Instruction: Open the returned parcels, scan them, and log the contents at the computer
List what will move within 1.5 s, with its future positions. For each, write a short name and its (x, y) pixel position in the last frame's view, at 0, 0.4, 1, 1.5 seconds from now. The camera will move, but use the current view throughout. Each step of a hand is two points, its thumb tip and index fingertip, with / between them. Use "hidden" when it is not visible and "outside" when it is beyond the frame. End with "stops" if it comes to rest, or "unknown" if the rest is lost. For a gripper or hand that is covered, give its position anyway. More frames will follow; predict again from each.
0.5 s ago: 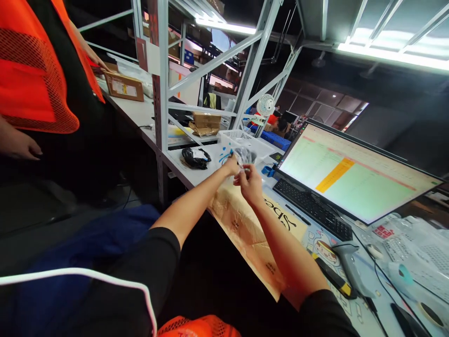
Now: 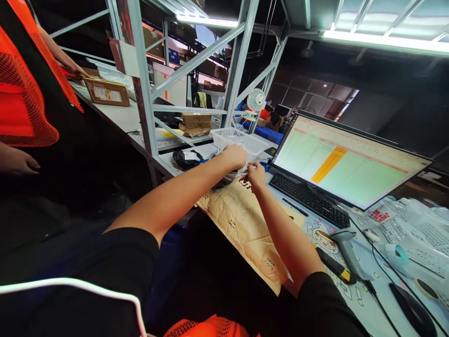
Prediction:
clear plastic bag with blue smiley: (239, 171) (233, 173) (224, 177) (226, 181)
right hand: (248, 167)/(249, 165) (241, 169)/(242, 167) (240, 186)/(244, 184) (236, 191)/(241, 190)

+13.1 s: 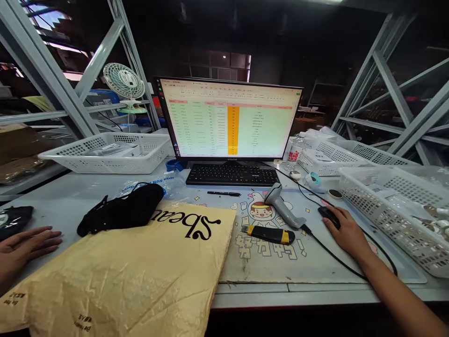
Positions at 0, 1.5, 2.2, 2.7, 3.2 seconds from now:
black bra: (123, 210) (91, 190) (129, 231) (168, 280) (187, 290)
black computer mouse: (328, 216) (335, 229) stops
right hand: (326, 217)/(326, 207) (319, 204)/(321, 190) (194, 200)/(195, 196) (239, 222)/(245, 226) (259, 220)/(250, 221)

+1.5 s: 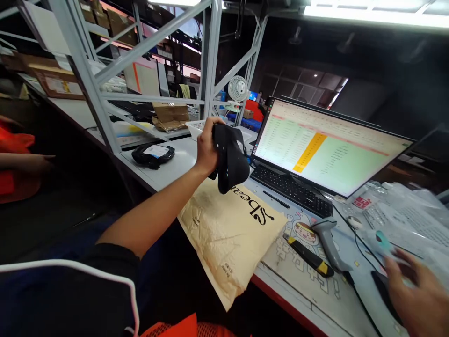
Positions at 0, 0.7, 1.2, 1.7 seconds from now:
black bra: (229, 157) (229, 188) (229, 230) (228, 247)
left hand: (230, 132)/(225, 128) (178, 195)/(177, 193) (169, 259)/(171, 246) unknown
right hand: (380, 254)/(389, 245) (270, 190)/(271, 187) (292, 223)/(292, 230) (306, 233)/(298, 229)

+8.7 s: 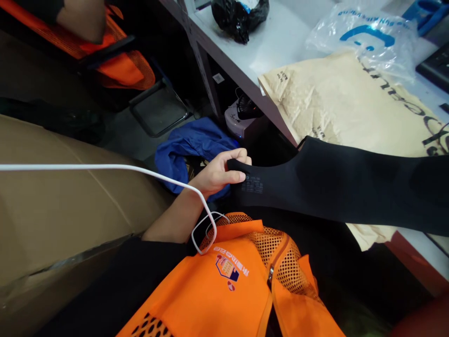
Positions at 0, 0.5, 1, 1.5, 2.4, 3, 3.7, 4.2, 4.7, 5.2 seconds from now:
black bra: (372, 187) (370, 186) (391, 186) hidden outside outside outside outside outside outside
left hand: (250, 178)/(232, 168) (264, 176)/(258, 171) (311, 188)/(299, 190) outside outside outside unknown

